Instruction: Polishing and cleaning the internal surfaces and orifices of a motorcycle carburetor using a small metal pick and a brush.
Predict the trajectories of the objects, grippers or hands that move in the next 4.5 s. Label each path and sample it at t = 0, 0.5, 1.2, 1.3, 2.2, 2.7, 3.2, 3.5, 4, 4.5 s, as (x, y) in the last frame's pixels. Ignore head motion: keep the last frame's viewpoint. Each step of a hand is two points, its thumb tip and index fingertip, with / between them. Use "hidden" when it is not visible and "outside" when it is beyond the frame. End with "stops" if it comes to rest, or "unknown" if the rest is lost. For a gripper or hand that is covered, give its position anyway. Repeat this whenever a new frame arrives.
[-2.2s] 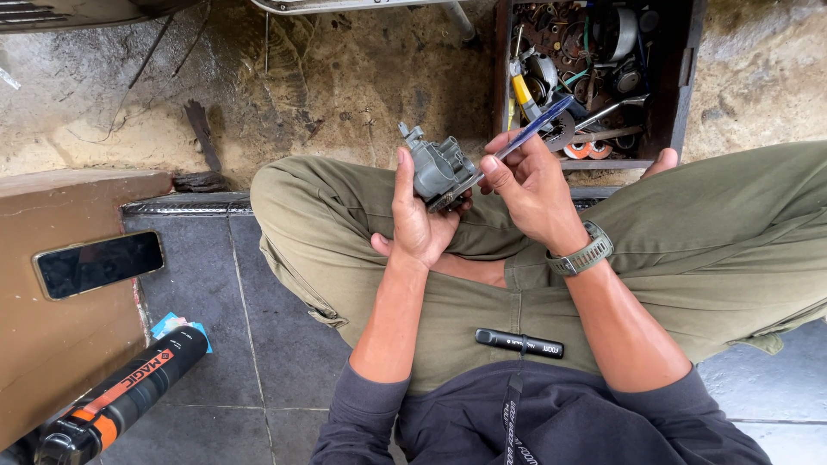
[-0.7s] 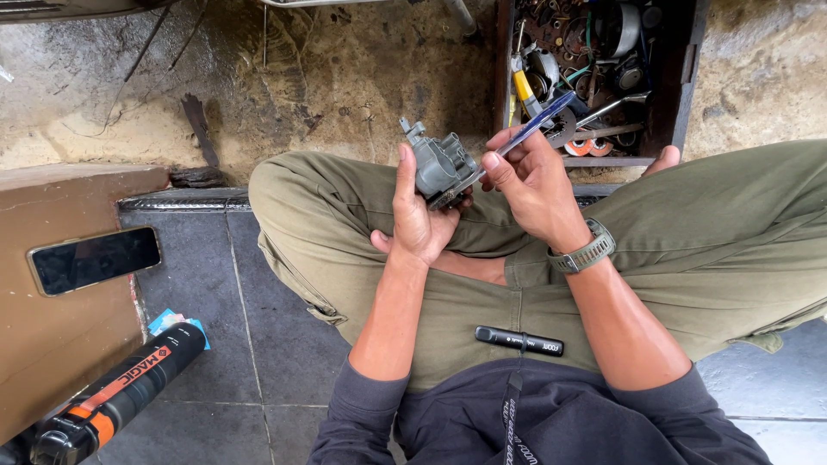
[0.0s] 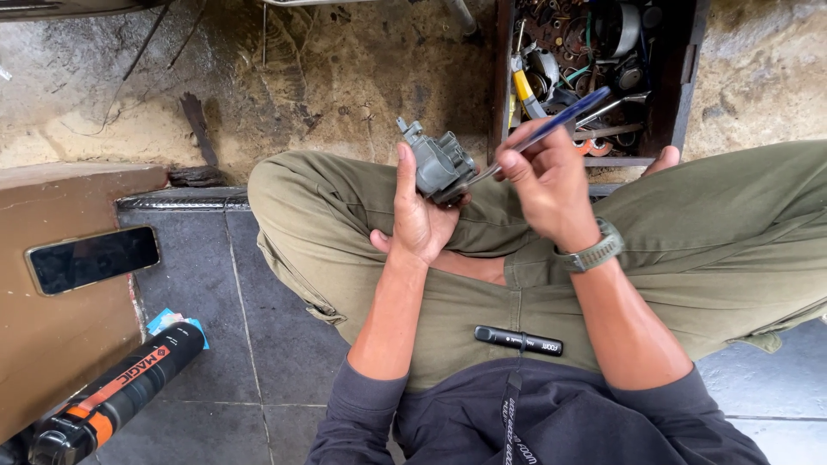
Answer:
blue-handled toothbrush: (527, 142) (533, 140) (529, 146) (547, 137) (514, 150) (539, 139) (527, 146) (530, 144) stops
left hand: (390, 139)/(449, 150) (381, 139)/(443, 151) (395, 144)/(453, 152) (395, 141)/(454, 153) (403, 147)/(455, 158) (406, 144)/(459, 159) stops
right hand: (501, 152)/(508, 139) (509, 145)/(516, 132) (503, 161)/(509, 147) (535, 145)/(537, 133) (495, 165)/(500, 149) (525, 147)/(526, 136) (506, 156)/(509, 145) (512, 154)/(513, 141) stops

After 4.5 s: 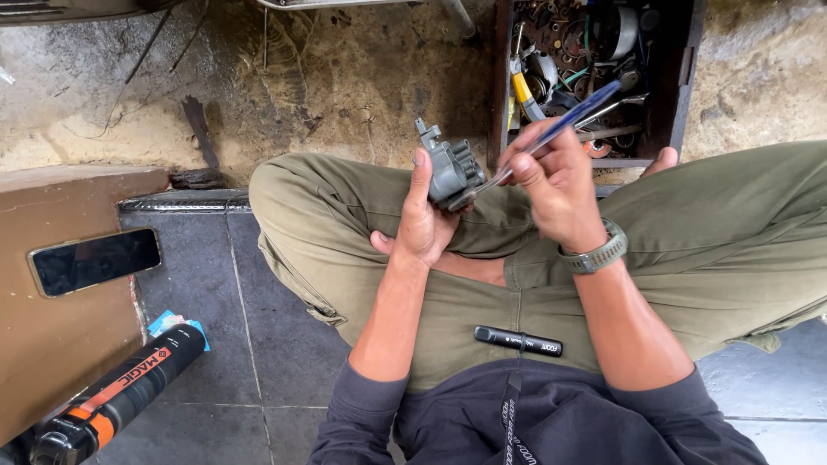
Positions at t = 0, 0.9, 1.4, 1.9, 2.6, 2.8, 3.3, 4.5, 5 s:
grey metal carburetor: (452, 171) (452, 170) (452, 171) (453, 171) (454, 170) (454, 171) (449, 169) (424, 164) (438, 169)
blue-handled toothbrush: (536, 145) (539, 142) (535, 145) (539, 143) (549, 138) (546, 140) (598, 120) (497, 169) (486, 172)
left hand: (413, 149)/(461, 161) (412, 148)/(460, 162) (416, 147)/(461, 161) (416, 146)/(461, 160) (418, 146)/(461, 160) (417, 146)/(460, 160) (410, 147)/(458, 163) (377, 154)/(420, 135) (399, 158)/(438, 143)
right hand: (517, 156)/(519, 143) (523, 152)/(525, 138) (517, 154)/(520, 143) (523, 153)/(525, 139) (535, 146)/(536, 133) (531, 148)/(532, 134) (586, 123)/(588, 114) (498, 169)/(495, 162) (485, 167)/(476, 169)

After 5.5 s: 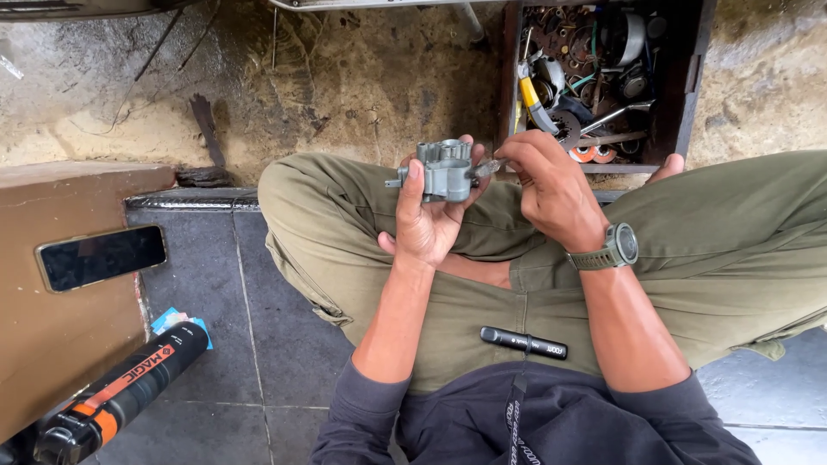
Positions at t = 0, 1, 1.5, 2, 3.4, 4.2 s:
grey metal carburetor: (442, 172) (432, 172) (433, 172) (430, 175) (441, 174) (469, 174)
blue-handled toothbrush: (501, 164) (491, 169) (507, 166) (492, 175) (506, 174) (577, 113)
left hand: (414, 163)/(420, 159) (422, 174)/(411, 160) (433, 174)/(411, 162) (436, 179)/(405, 169) (434, 169)/(419, 156) (458, 146)/(463, 151)
right hand: (512, 156)/(497, 155) (487, 175)/(486, 161) (495, 167)/(503, 159) (488, 172)/(497, 173) (492, 172)/(503, 176) (502, 190)/(539, 152)

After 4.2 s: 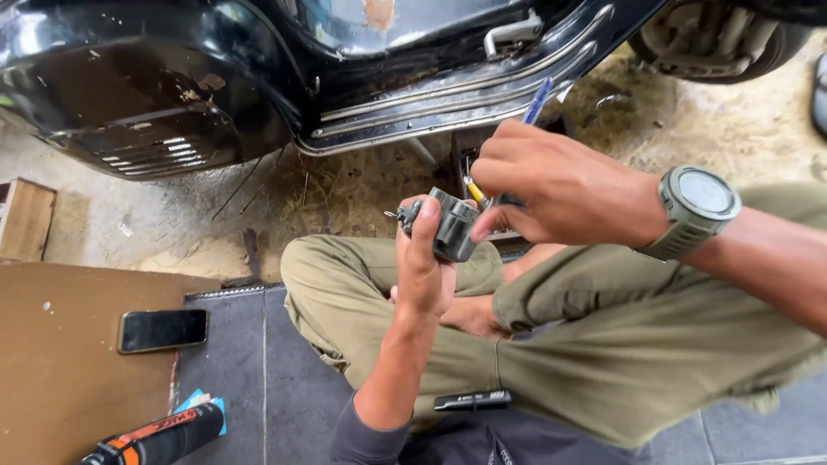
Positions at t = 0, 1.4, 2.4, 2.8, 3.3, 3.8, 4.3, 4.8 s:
grey metal carburetor: (442, 225) (462, 232) (487, 210) (487, 207) (482, 205) (476, 208) stops
blue-handled toothbrush: (514, 155) (542, 180) (563, 152) (576, 139) (572, 134) (568, 114) (560, 133) (544, 142)
left hand: (425, 205)/(431, 206) (454, 223)/(459, 188) (474, 195)/(489, 167) (471, 190)/(490, 166) (465, 187)/(482, 161) (459, 191)/(472, 165) stops
right hand: (474, 236)/(494, 194) (519, 226)/(557, 203) (530, 224)/(572, 190) (532, 217)/(579, 181) (533, 198)/(573, 171) (555, 172)/(572, 153) (523, 207)/(556, 174) (511, 222)/(531, 187)

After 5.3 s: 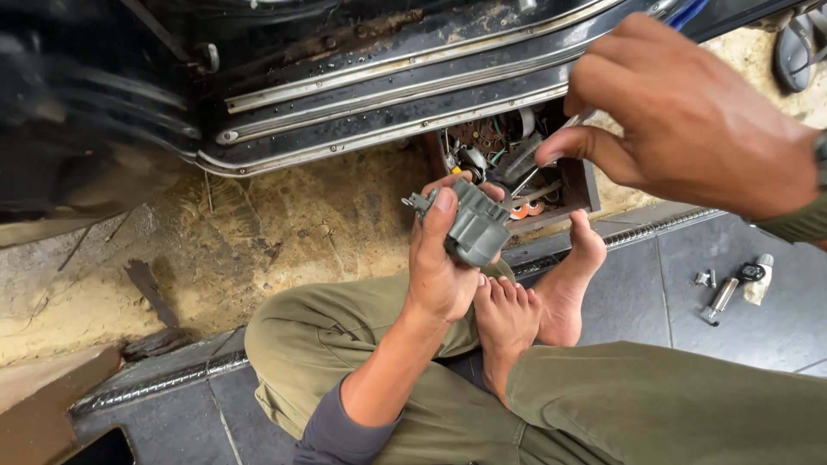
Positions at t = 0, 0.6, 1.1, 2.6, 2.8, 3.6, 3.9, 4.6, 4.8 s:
blue-handled toothbrush: (601, 96) (559, 156) (588, 118) (547, 154) (583, 120) (582, 104) (564, 138) (546, 169) (573, 134)
left hand: (441, 199)/(462, 175) (448, 194)/(468, 172) (449, 194)/(467, 172) (458, 199)/(454, 175) (461, 199)/(457, 177) (464, 203)/(455, 176) (462, 205)/(454, 179) (463, 203)/(459, 179) (449, 195)/(447, 172)
right hand: (548, 157)/(598, 117) (505, 236)/(540, 190) (517, 203)/(578, 161) (496, 233)/(549, 199) (519, 198)/(579, 156) (530, 168)/(576, 133) (514, 209)/(558, 166) (494, 244)/(539, 207) (508, 211)/(569, 171)

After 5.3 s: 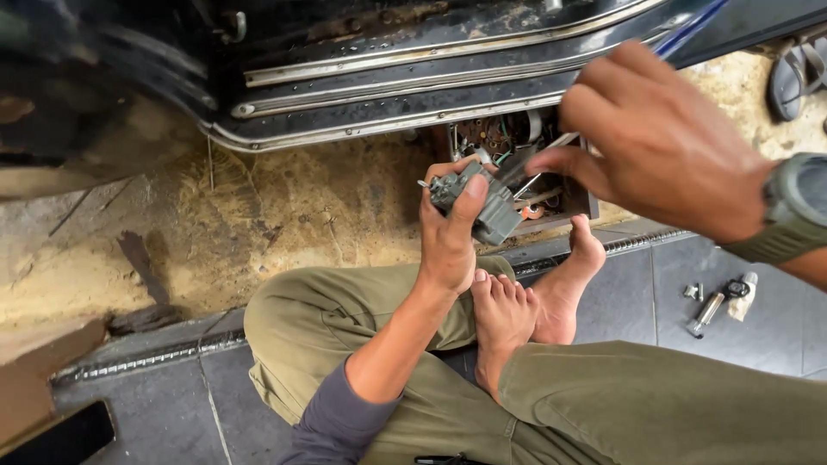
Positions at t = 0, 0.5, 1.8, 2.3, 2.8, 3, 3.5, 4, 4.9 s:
grey metal carburetor: (476, 201) (474, 198) (468, 195) (467, 194) (466, 197) (468, 199) (469, 196) (467, 198) (459, 196)
blue-handled toothbrush: (612, 93) (577, 131) (594, 118) (604, 96) (592, 112) (555, 145) (582, 121) (603, 99) (590, 105)
left hand: (474, 188)/(477, 167) (441, 186)/(467, 163) (436, 178)/(466, 162) (433, 175)/(467, 160) (434, 179)/(472, 160) (433, 179)/(471, 163) (431, 178)/(473, 159) (418, 169)/(473, 156) (388, 165)/(475, 164)
right hand: (537, 163)/(590, 134) (516, 195)/(568, 153) (521, 192)/(577, 153) (536, 152)/(595, 128) (527, 173)/(580, 154) (504, 221)/(553, 189) (517, 194)/(581, 158) (545, 155)/(599, 130) (521, 171)/(593, 137)

